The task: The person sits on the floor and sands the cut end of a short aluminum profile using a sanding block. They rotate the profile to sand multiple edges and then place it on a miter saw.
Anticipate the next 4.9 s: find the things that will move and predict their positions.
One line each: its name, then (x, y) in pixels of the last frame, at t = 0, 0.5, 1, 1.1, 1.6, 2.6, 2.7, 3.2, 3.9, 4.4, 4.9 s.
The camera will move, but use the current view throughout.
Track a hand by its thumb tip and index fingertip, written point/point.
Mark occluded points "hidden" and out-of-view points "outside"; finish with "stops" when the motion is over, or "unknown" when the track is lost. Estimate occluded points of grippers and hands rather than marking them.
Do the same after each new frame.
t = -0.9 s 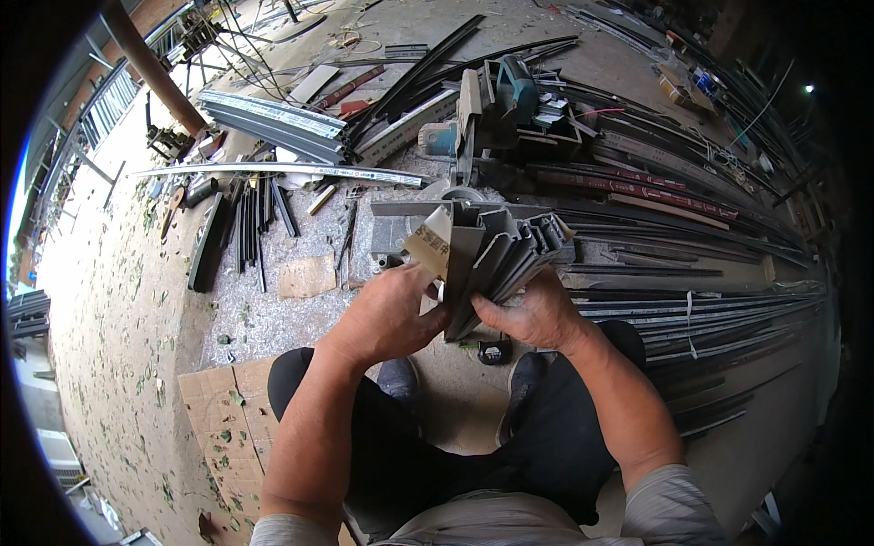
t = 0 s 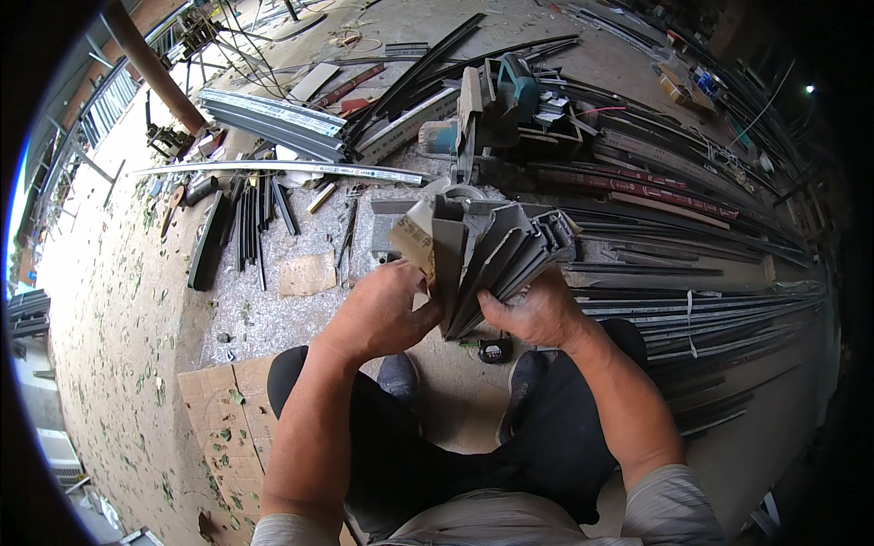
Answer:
dark aluminum profile with tan printed film: (437, 255) (448, 257) (444, 253) (444, 253) (452, 256) (456, 258) (454, 258) (385, 261) (410, 260) (432, 232) (386, 210)
bundle of gray aluminum profiles: (508, 259) (512, 260) (511, 258) (512, 258) (514, 259) (509, 260) (512, 260) (453, 249) (491, 261) (508, 242) (511, 216)
left hand: (439, 310)/(432, 292) (445, 312)/(439, 292) (445, 309)/(438, 287) (447, 309)/(438, 286) (449, 313)/(441, 286) (452, 315)/(447, 285) (456, 316)/(450, 287) (437, 307)/(424, 276) (447, 302)/(436, 286) (456, 294)/(442, 289) (420, 255)/(410, 255)
right hand: (481, 300)/(478, 279) (481, 301)/(477, 282) (480, 300)/(478, 281) (480, 300)/(478, 280) (478, 303)/(475, 278) (471, 308)/(470, 277) (472, 308)/(471, 276) (455, 307)/(453, 262) (474, 303)/(468, 272) (466, 296)/(467, 276) (472, 255)/(473, 241)

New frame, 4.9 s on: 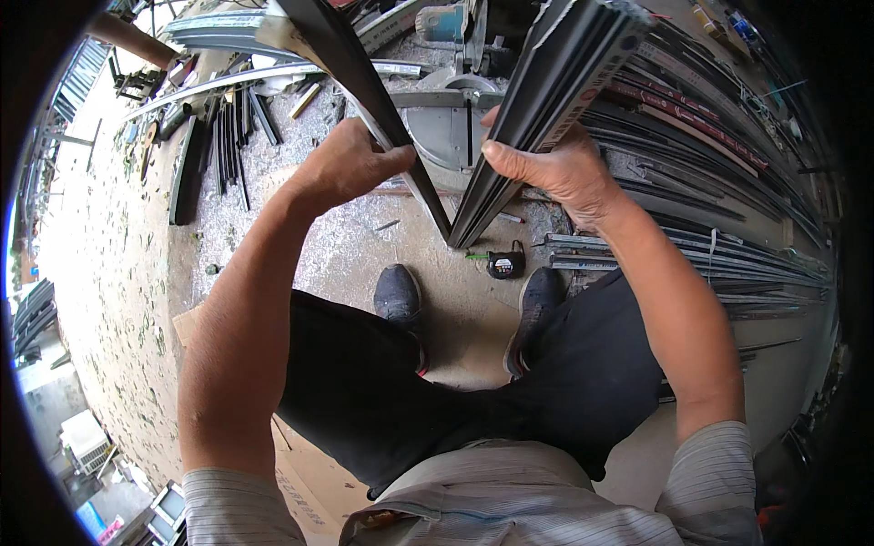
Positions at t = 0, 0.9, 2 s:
dark aluminum profile with tan printed film: (371, 102) (364, 109) (291, 202)
bundle of gray aluminum profiles: (539, 109) (570, 98) hidden
left hand: (417, 156)/(405, 156) (441, 146)/(429, 155) (322, 187)/(312, 185)
right hand: (486, 157)/(486, 138) (531, 112)/(528, 108) (500, 284)/(508, 252)

